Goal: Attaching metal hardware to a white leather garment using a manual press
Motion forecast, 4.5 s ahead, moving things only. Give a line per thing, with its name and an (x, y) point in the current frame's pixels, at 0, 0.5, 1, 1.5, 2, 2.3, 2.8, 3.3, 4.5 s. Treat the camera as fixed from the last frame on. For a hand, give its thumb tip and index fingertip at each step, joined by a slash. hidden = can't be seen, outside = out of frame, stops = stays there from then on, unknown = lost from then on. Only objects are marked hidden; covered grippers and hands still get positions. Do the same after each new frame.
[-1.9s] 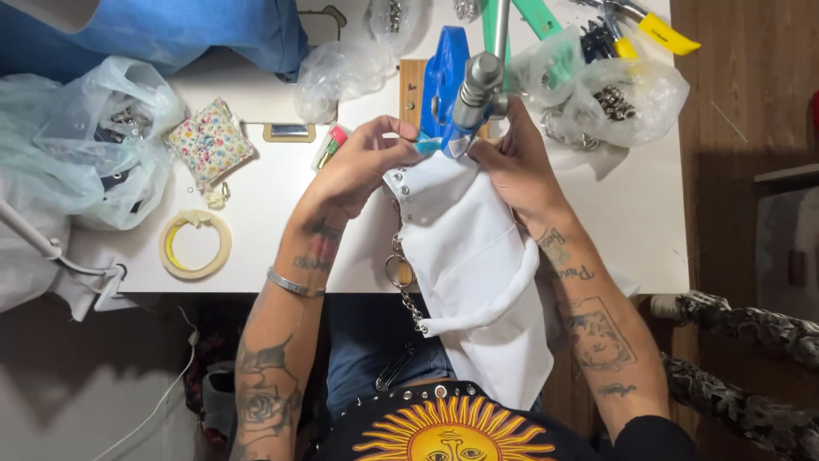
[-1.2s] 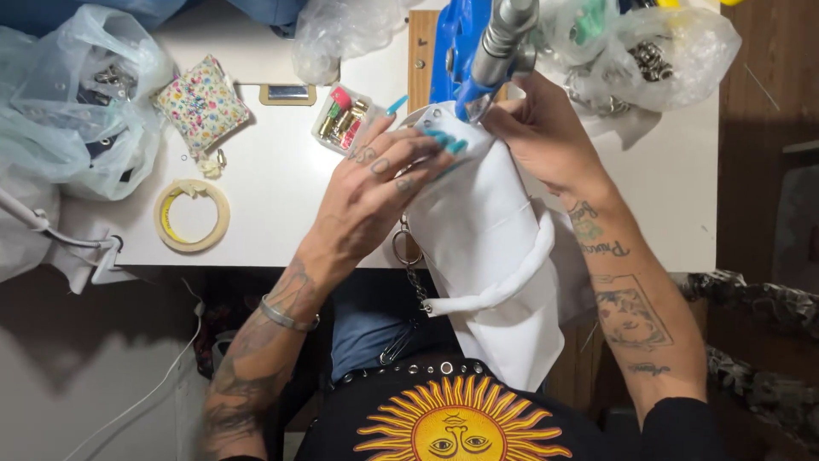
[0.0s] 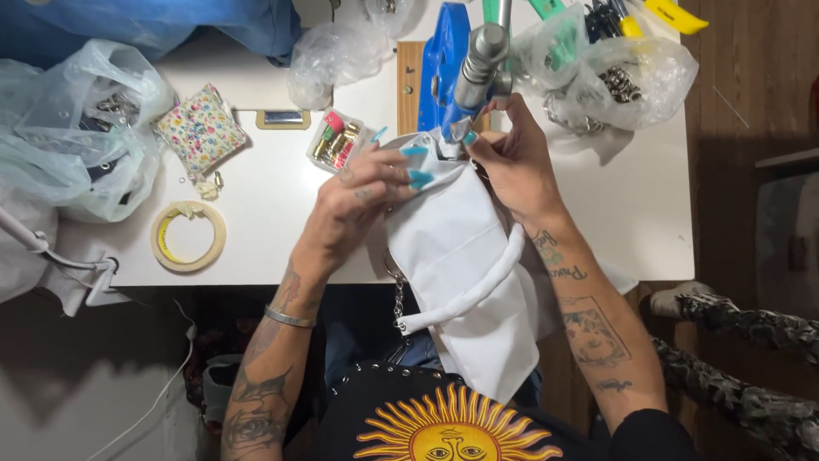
left hand: (402, 201)/(415, 198) (420, 158)/(401, 117) (419, 155)/(418, 157) (422, 148)/(419, 151) (421, 146)/(419, 147) (423, 145)/(420, 148) (423, 138)/(420, 141) (421, 133)/(417, 139) (421, 127)/(423, 134)
right hand: (470, 140)/(483, 120) (467, 137)/(483, 112) (465, 132)/(485, 106) (469, 136)/(485, 112) (468, 147)/(482, 119) (471, 162)/(491, 127) (465, 149)/(475, 123) (473, 156)/(462, 136) (473, 156)/(462, 143)

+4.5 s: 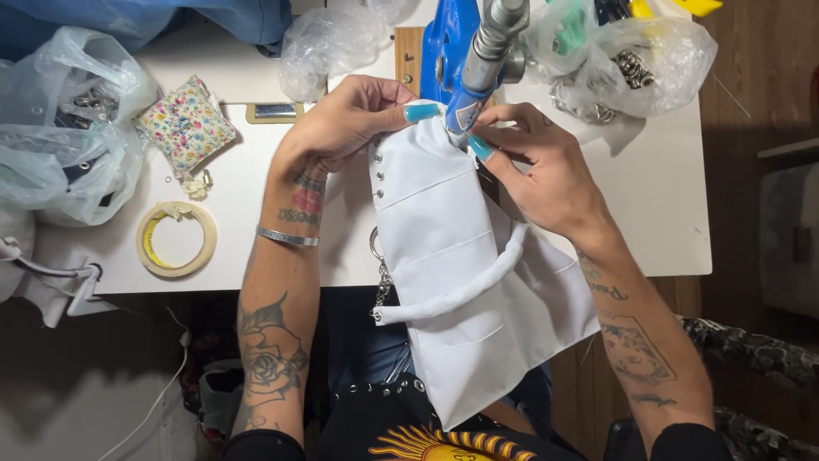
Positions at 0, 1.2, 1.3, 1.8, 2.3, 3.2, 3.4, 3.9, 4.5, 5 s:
small metal eyelet: hidden hidden hidden hidden hidden hidden hidden (514, 108) (470, 150) hidden
left hand: (420, 114)/(421, 122) (414, 118)/(408, 131) (411, 119)/(406, 132) (413, 118)/(407, 131) (413, 117)/(406, 130) (413, 116)/(406, 127) (412, 118)/(406, 128) (409, 114)/(404, 120) stops
right hand: (478, 144)/(465, 130) (588, 61)/(587, 42) (599, 35)/(591, 24) (563, 49)/(559, 33) (568, 34)/(563, 33) (586, 21)/(598, 20) (574, 34)/(583, 25) (505, 121)/(515, 96) (477, 152)/(482, 142) (458, 138)/(473, 118)

